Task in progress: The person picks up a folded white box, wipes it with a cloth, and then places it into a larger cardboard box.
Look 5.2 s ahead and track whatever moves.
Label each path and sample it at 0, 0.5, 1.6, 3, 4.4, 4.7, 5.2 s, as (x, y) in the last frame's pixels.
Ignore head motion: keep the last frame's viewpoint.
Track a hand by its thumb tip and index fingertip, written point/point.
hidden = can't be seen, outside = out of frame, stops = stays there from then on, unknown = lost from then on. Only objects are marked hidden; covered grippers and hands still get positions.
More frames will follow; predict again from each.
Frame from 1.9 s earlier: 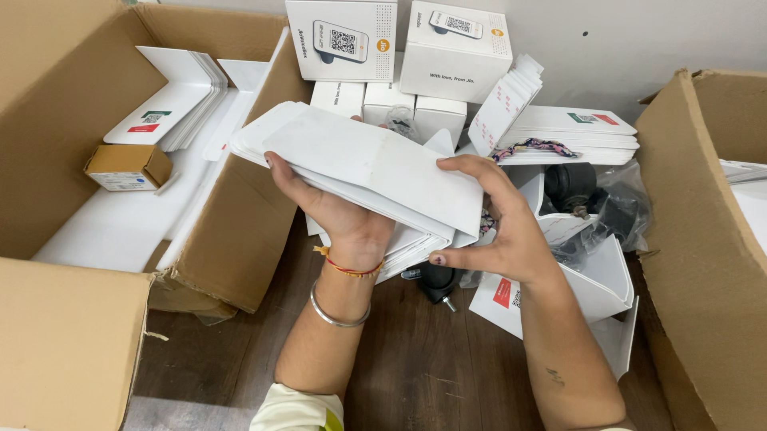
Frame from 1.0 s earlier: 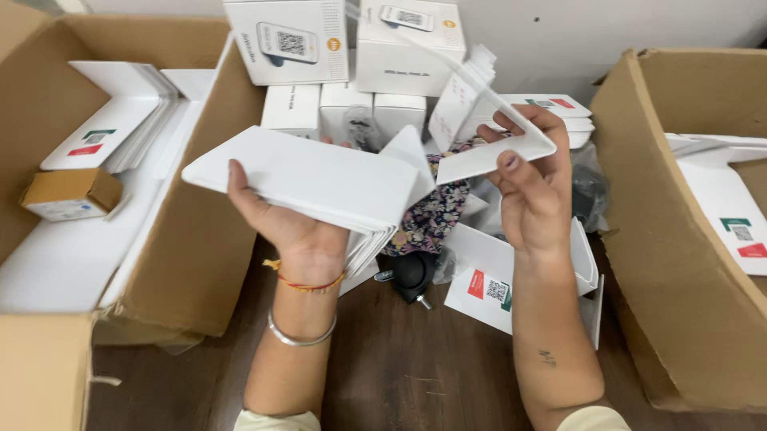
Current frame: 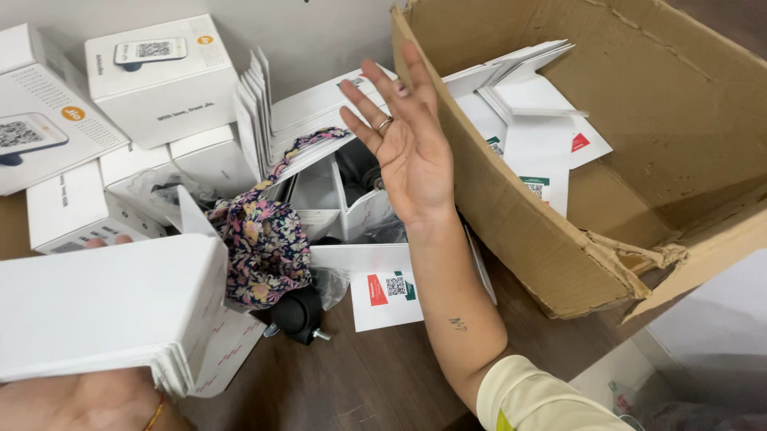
stack of folded white QR stands: (102, 309) (73, 296) (130, 295) (24, 322) (164, 221) (153, 225) (138, 228)
folded white QR stand: (537, 150) (537, 150) (537, 150) (537, 150) (537, 150) (537, 150) (497, 144)
folded white QR stand: hidden hidden (90, 291) (545, 11) (552, 113) (548, 124) (545, 123)
left hand: outside/(8, 281) outside/(22, 247) (62, 278)/(128, 226) outside (73, 256)/(68, 167) (68, 252)/(61, 169) (48, 247)/(53, 179)
right hand: (407, 96)/(407, 48) (211, 323)/(177, 236) (228, 321)/(209, 248) (511, 24)/outside (544, 124)/(560, 116) (513, 112)/(520, 101) (498, 98)/(486, 85)

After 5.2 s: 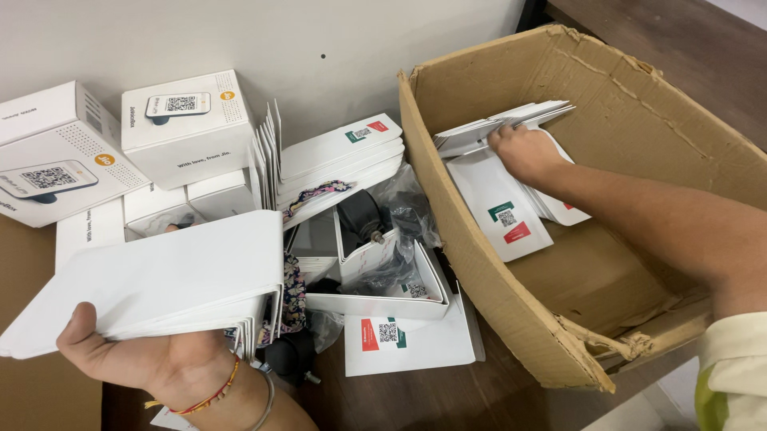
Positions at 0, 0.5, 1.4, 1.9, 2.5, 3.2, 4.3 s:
stack of folded white QR stands: (156, 281) (154, 278) (265, 248) (283, 234) (257, 235) (240, 238) (273, 238)
folded white QR stand: hidden hidden (277, 235) (295, 216) (491, 90) (500, 205) (496, 190)
left hand: (76, 305)/(88, 235) (77, 304)/(98, 236) (156, 239)/(220, 182) (198, 214)/(255, 173) (174, 244)/(203, 193) (161, 251)/(193, 198) (188, 240)/(225, 189)
right hand: (509, 150)/(498, 137) (486, 217)/(503, 200) (288, 274)/(312, 200) (297, 264)/(319, 194) (481, 107)/(494, 54) (553, 213)/(533, 206) (518, 226)/(517, 194)

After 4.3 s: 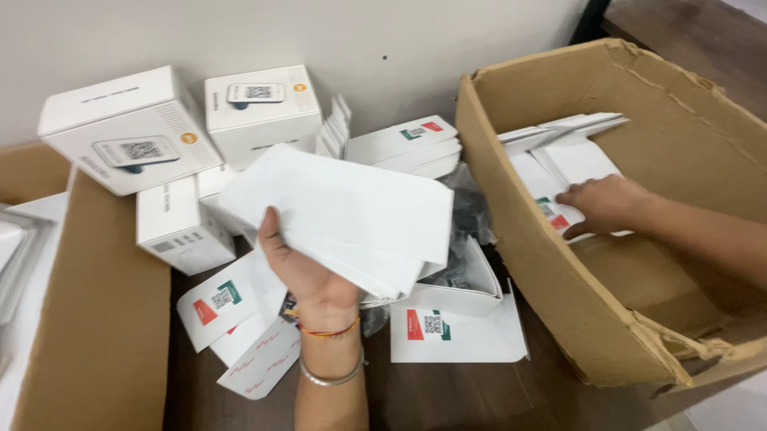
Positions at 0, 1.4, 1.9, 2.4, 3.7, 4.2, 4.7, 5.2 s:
stack of folded white QR stands: (342, 218) (375, 151) (549, 45) (521, 49) (519, 53) (549, 68) (597, 90) (597, 99)
folded white QR stand: (542, 198) (572, 216) (572, 216) hidden hidden hidden hidden hidden
folded white QR stand: hidden outside (639, 183) (593, 185) (559, 183) (659, 167) stops
left hand: (268, 211)/(302, 167) (318, 138)/(355, 94) (509, 28)/(525, 14) (491, 37)/(505, 18) (494, 30)/(504, 24) (524, 14)/(545, 22) (609, 27)/(630, 48) (638, 30)/(656, 54)
right hand: (565, 234)/(565, 203) (719, 37)/outside (612, 191)/(604, 182) (613, 229)/(569, 207) (542, 255)/(533, 207) (634, 94)/(655, 59) (583, 139)/(640, 59) (655, 69)/(682, 25)

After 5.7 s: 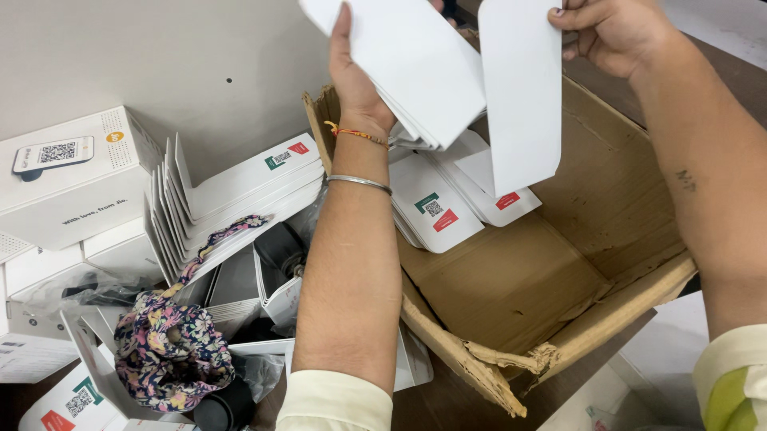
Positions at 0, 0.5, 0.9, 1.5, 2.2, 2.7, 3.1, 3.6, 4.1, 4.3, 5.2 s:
stack of folded white QR stands: (407, 66) (369, 48) (374, 54) (396, 53) (401, 56) (371, 45) (376, 50) (390, 58) (394, 61) (394, 60) (452, 113)
folded white QR stand: (521, 102) (444, 177) (444, 221) (441, 209) (441, 209) (441, 209) (441, 209) hidden hidden hidden hidden
folded white QR stand: hidden hidden hidden hidden (416, 53) (482, 55) (452, 194) (455, 203) (447, 211) (439, 222) (447, 224)
left hand: (346, 20)/(399, 3) (303, 50)/(332, 14) (311, 42)/(343, 13) (328, 4)/outside (341, 13)/(397, 0) (309, 24)/outside (310, 31)/(349, 2) (324, 20)/(366, 0) (328, 21)/(369, 5) (327, 21)/(367, 5) (422, 12)/(472, 41)
right hand: (549, 18)/(553, 18) (509, 172)/(509, 151) (499, 253)/(461, 226) (414, 162)/(437, 113) (447, 142)/(468, 50) (496, 143)/(522, 30) (468, 153)/(459, 138) (434, 221)/(452, 183) (470, 270)/(420, 240) (466, 261)/(416, 253) (442, 135)/(471, 53)

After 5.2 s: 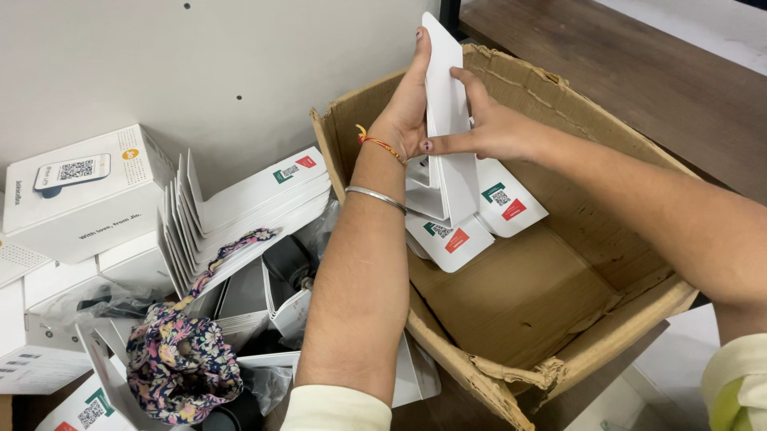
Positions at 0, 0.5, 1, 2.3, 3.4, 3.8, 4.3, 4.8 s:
stack of folded white QR stands: (446, 126) (433, 87) (394, 44) (391, 61) (459, 97) (451, 142) (450, 211) (439, 209)
folded white QR stand: (458, 138) (462, 147) (512, 129) (451, 200) (490, 194) stops
left hand: (414, 30)/(464, 56) (412, 32)/(452, 49) (335, 31)/(369, 24) (343, 28)/(374, 24) (452, 26)/(467, 53) (356, 14)/(443, 15) (366, 25)/(416, 19) (380, 26)/(426, 24)
right hand: (436, 148)/(463, 68) (447, 176)/(462, 65) (492, 160)/(507, 33) (506, 219)/(481, 212) (484, 108)/(499, 36) (501, 134)/(498, 121) (498, 258)/(471, 245) (467, 275)/(415, 264)

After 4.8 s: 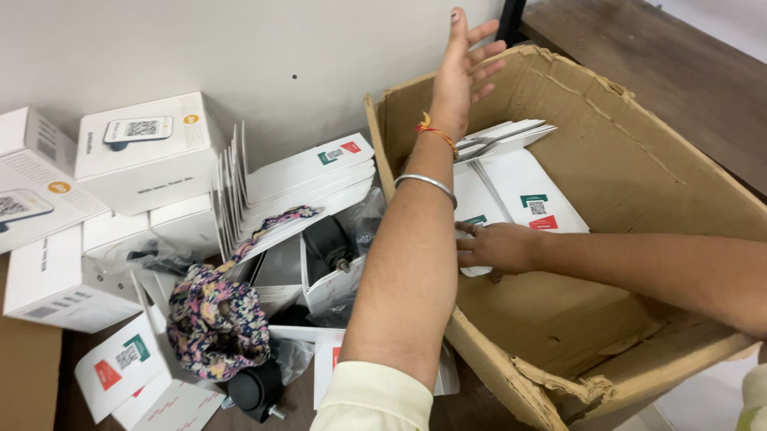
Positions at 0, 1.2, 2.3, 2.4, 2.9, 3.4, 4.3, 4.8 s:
folded white QR stand: (126, 357) (126, 357) (171, 296) (174, 286) outside (73, 243) (113, 281) (177, 275)
floral cloth: (218, 321) (218, 321) (243, 288) (244, 287) (183, 239) (170, 326) (254, 272) (202, 258)
left hand: (453, 19)/(495, 23) (56, 231)/(94, 198) (182, 355)/(128, 260) (168, 344)/(113, 255) outside (69, 315)/(71, 260) outside/(45, 278) (107, 296)/(164, 257)
right hand: (497, 279)/(446, 261) (296, 312)/(276, 259) (220, 349)/(176, 311) (236, 337)/(189, 313) (228, 252)/(216, 231) (171, 402)/(152, 385) (225, 267)/(226, 245) (177, 319)/(194, 264)

